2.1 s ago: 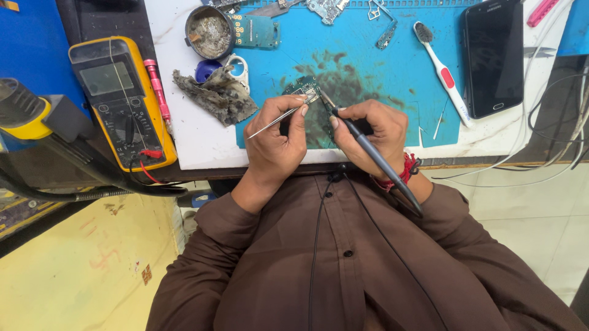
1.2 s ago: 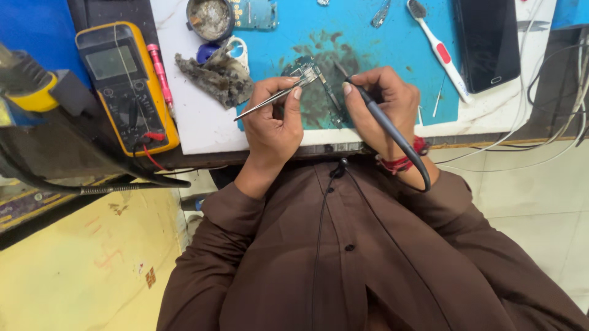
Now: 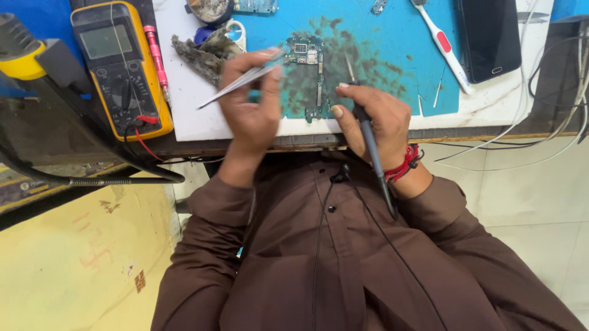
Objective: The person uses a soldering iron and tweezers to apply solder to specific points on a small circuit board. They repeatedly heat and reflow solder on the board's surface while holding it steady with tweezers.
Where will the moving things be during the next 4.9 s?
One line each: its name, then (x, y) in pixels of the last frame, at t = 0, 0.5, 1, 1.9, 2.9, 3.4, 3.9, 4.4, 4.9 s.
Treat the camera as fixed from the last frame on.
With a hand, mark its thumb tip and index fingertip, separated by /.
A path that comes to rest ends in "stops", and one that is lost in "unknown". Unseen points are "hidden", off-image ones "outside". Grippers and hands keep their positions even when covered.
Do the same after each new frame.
grey soldering iron: (368, 133) (369, 132) (368, 133) (367, 133) (368, 133) (369, 134) (360, 142) (373, 124) (372, 116)
metal tweezers: (241, 82) (170, 16) (172, 19) (159, 25) (155, 24) (155, 30) (244, 72) (276, 76) (276, 76)
left hand: (271, 67)/(261, 57) (202, 5)/(194, 2) (203, 3)/(199, 4) (195, 6)/(186, 5) (190, 6)/(183, 6) (189, 8)/(180, 7) (277, 59)/(268, 56) (306, 66)/(302, 65) (306, 66)/(301, 64)
right hand: (336, 107)/(343, 89) (338, 102)/(346, 87) (338, 103)/(345, 89) (338, 104)/(344, 90) (338, 104)/(344, 89) (339, 104)/(346, 90) (329, 122)/(328, 106) (347, 99)/(356, 89) (344, 93)/(351, 86)

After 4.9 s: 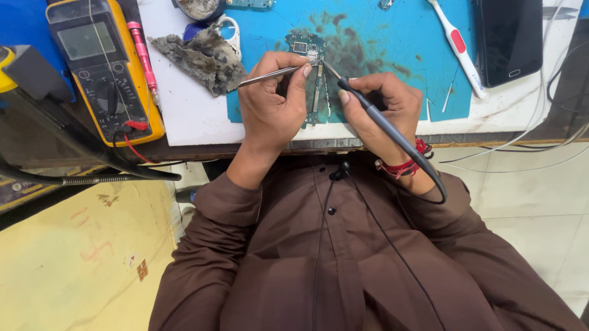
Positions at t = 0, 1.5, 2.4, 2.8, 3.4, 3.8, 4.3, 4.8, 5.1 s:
grey soldering iron: (377, 118) (378, 119) (380, 118) (357, 148) (338, 88) (335, 94) (332, 83) (328, 76) (368, 90)
metal tweezers: (274, 74) (275, 73) (271, 73) (245, 76) (236, 81) (236, 78) (236, 78) (235, 77) (247, 77)
left hand: (307, 63)/(302, 62) (307, 64)/(303, 63) (306, 62)/(300, 62) (278, 63)/(270, 61) (267, 65)/(257, 63) (269, 64)/(260, 62) (265, 62)/(256, 61) (265, 62)/(255, 60) (284, 64)/(276, 62)
right hand: (348, 92)/(356, 84) (347, 91)/(355, 83) (350, 88)/(356, 76) (338, 121)/(325, 107) (314, 75)/(326, 38) (312, 68)/(327, 49) (318, 64)/(324, 35) (310, 61)/(321, 28) (341, 59)/(366, 21)

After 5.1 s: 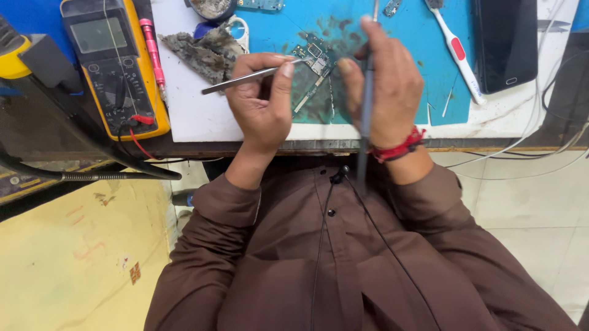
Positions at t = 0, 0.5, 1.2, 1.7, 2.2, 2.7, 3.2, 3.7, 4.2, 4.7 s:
grey soldering iron: (368, 92) (385, 127) (377, 139) stops
metal tweezers: (251, 76) (271, 78) (278, 81) stops
left hand: (287, 65)/(279, 63) (308, 72)/(303, 75) stops
right hand: (342, 62)/(367, 26) (358, 101)/(370, 94) (349, 110)/(360, 103) (349, 111)/(359, 105) (346, 111)/(356, 105) (345, 111)/(355, 104) (346, 109)/(354, 102) stops

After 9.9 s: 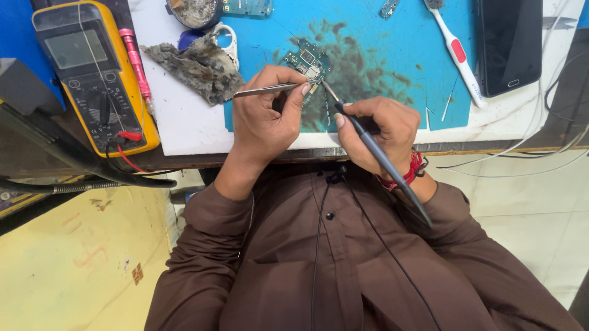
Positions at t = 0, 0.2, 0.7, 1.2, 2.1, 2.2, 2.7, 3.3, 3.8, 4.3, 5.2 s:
grey soldering iron: (373, 146) (372, 145) (372, 141) (371, 141) (345, 131) (337, 135) (364, 128) (372, 121) (352, 108) (350, 113) (382, 151)
metal tweezers: (272, 89) (272, 90) (272, 90) (272, 91) (229, 89) (217, 92) (214, 82) (209, 68) (249, 156) (249, 136) (275, 108)
green L-shaped circuit board: (312, 69) (312, 69) (312, 69) (312, 69) (312, 71) (316, 73) (334, 95) (333, 90) (331, 89) (322, 94) (315, 82)
left hand: (306, 83)/(299, 81) (306, 83)/(299, 81) (306, 84)/(298, 82) (306, 84)/(299, 83) (261, 78)/(250, 76) (243, 79)/(230, 73) unknown
right hand: (342, 116)/(350, 108) (341, 114)/(350, 107) (341, 111)/(350, 105) (340, 112)/(349, 104) (322, 112)/(319, 90) (312, 110)/(307, 92) (335, 105)/(348, 86) (339, 115)/(361, 72) (321, 100)/(341, 60) (322, 111)/(338, 63) (352, 121)/(362, 116)

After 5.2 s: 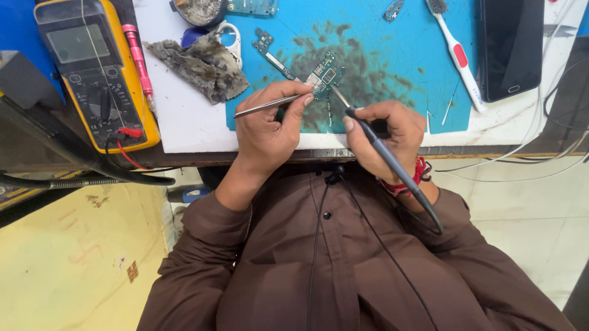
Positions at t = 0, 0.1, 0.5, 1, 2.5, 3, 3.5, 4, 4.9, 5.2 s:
right hand: (350, 117)/(361, 113) (347, 120)/(358, 115) (344, 120)/(355, 117) (342, 119)/(353, 115) (341, 121)/(352, 118) (339, 122)/(351, 118) (342, 119)/(354, 115) (344, 116)/(355, 114) (342, 116)/(349, 110) (341, 115)/(349, 108)

